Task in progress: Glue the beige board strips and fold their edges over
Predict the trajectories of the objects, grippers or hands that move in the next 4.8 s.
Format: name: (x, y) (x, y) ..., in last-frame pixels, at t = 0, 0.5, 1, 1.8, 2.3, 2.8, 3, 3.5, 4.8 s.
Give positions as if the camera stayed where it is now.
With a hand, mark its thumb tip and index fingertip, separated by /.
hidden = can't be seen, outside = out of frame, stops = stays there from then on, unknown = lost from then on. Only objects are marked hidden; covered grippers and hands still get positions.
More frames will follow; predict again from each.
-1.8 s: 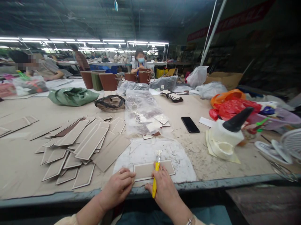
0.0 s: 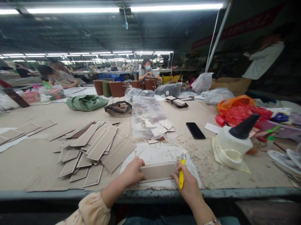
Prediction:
yellow-handled glue brush: (182, 170) (188, 166) (186, 166) (171, 173) (171, 173) (177, 170) (179, 169) (186, 167) (187, 168)
white-edged rectangular panel: (159, 172) (160, 173) (161, 173) (155, 170) (155, 171) (157, 171) (159, 171) (145, 163) (104, 143)
left hand: (145, 178)/(145, 169) (147, 165)/(146, 168) (149, 166)/(148, 170) (125, 166)/(126, 159) (115, 166)/(118, 160) (127, 169)/(128, 157) (146, 182)/(149, 165) (133, 175)/(139, 159) (151, 144)/(152, 145)
right hand: (175, 173)/(176, 172) (179, 166)/(183, 169) (178, 166)/(181, 168) (166, 178)/(168, 179) (165, 178)/(168, 179) (171, 173)/(172, 174) (172, 172)/(173, 173) (178, 171)/(180, 171) (179, 170)/(180, 171)

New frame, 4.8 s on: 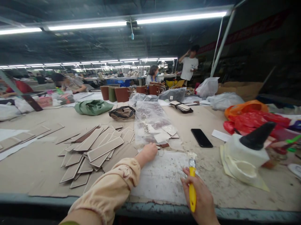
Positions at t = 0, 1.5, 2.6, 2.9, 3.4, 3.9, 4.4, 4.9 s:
yellow-handled glue brush: (192, 181) (173, 179) (165, 178) (177, 179) (193, 181) (167, 182) (169, 183) (196, 183)
left hand: (153, 151)/(155, 152) (139, 192)/(145, 190) (142, 190)/(146, 192) stops
right hand: (184, 183)/(184, 184) (172, 174)/(169, 178) (163, 174)/(161, 179) (174, 174)/(173, 181) (189, 176)/(189, 179) (167, 176)/(165, 182) (168, 178)/(167, 183) (192, 179)/(191, 180)

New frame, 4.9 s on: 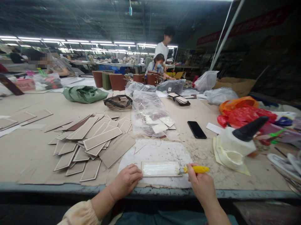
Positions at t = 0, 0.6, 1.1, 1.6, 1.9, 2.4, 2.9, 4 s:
yellow-handled glue brush: (192, 169) (194, 168) (197, 168) (195, 168) (195, 168) (192, 176) (201, 168) (185, 166)
beige board strip: hidden hidden (93, 165) (95, 163) (111, 156) (158, 184) (171, 168) (161, 168)
left hand: (140, 177)/(144, 179) (140, 176)/(143, 180) (118, 162)/(120, 153) (113, 159)/(115, 154) (116, 163)/(118, 158) (146, 177)/(152, 189) (140, 168)/(140, 171) (139, 178)/(144, 178)
right hand: (189, 166)/(187, 168) (191, 164)/(190, 166) (191, 164)/(191, 160) (190, 167)/(188, 161) (187, 169)/(185, 162) (181, 172)/(182, 175) (190, 165)/(191, 167) (178, 164)/(179, 166)

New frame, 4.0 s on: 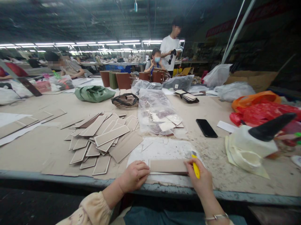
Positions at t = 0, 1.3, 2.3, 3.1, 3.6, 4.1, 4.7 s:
yellow-handled glue brush: (195, 165) (194, 164) (192, 163) (191, 163) (184, 166) (163, 170) (182, 168)
right hand: (187, 163)/(188, 165) (186, 163)/(187, 165) (186, 162)/(185, 164) (185, 162)/(185, 164) (180, 166)/(177, 166) (155, 179)/(158, 170) (172, 171)/(177, 164)

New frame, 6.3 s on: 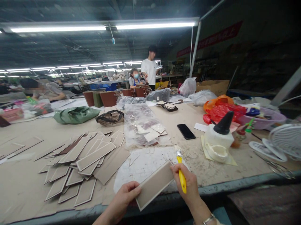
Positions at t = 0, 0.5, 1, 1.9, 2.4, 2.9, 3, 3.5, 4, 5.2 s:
yellow-handled glue brush: (181, 170) (178, 172) (178, 170) (182, 170) (184, 170) (180, 170) (180, 169) (182, 172) (161, 171) (172, 169)
white-edged rectangular panel: (155, 185) (153, 191) (94, 146) stops
beige board strip: (155, 185) (153, 191) (94, 146) stops
white-edged rectangular panel: hidden hidden (150, 136) (153, 131) (153, 133) (154, 136) (152, 132) (157, 170) (154, 173) (154, 173)
left hand: (142, 187)/(141, 193) (137, 192)/(134, 201) (87, 151)/(84, 150) (149, 142)/(150, 136) (147, 139)/(148, 139) (151, 137)/(149, 134) (150, 137)/(149, 134) (140, 182)/(145, 179) (134, 185)/(140, 184) (135, 186)/(140, 186)
right hand: (172, 170)/(175, 174) (170, 172)/(172, 173) (169, 172)/(170, 170) (174, 171)/(174, 170) (174, 171)/(175, 168) (171, 171)/(171, 169) (172, 170)/(172, 168) (178, 171)/(175, 164) (159, 165)/(159, 169) (168, 165)/(169, 169)

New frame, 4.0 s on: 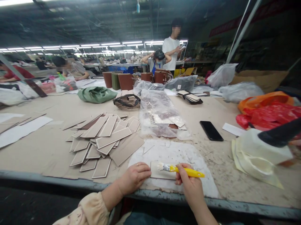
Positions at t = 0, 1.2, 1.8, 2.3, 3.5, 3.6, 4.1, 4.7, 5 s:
yellow-handled glue brush: (181, 171) (193, 171) (206, 173) (176, 172) (208, 175) (210, 176) (210, 173) (172, 168) (185, 169)
right hand: (180, 165)/(177, 167) (189, 166)/(188, 170) (204, 168)/(203, 170) (173, 166)/(171, 170) (204, 170)/(202, 173) (205, 171)/(204, 173) (203, 167)/(204, 171) (171, 163)/(169, 167) (181, 163)/(180, 169)

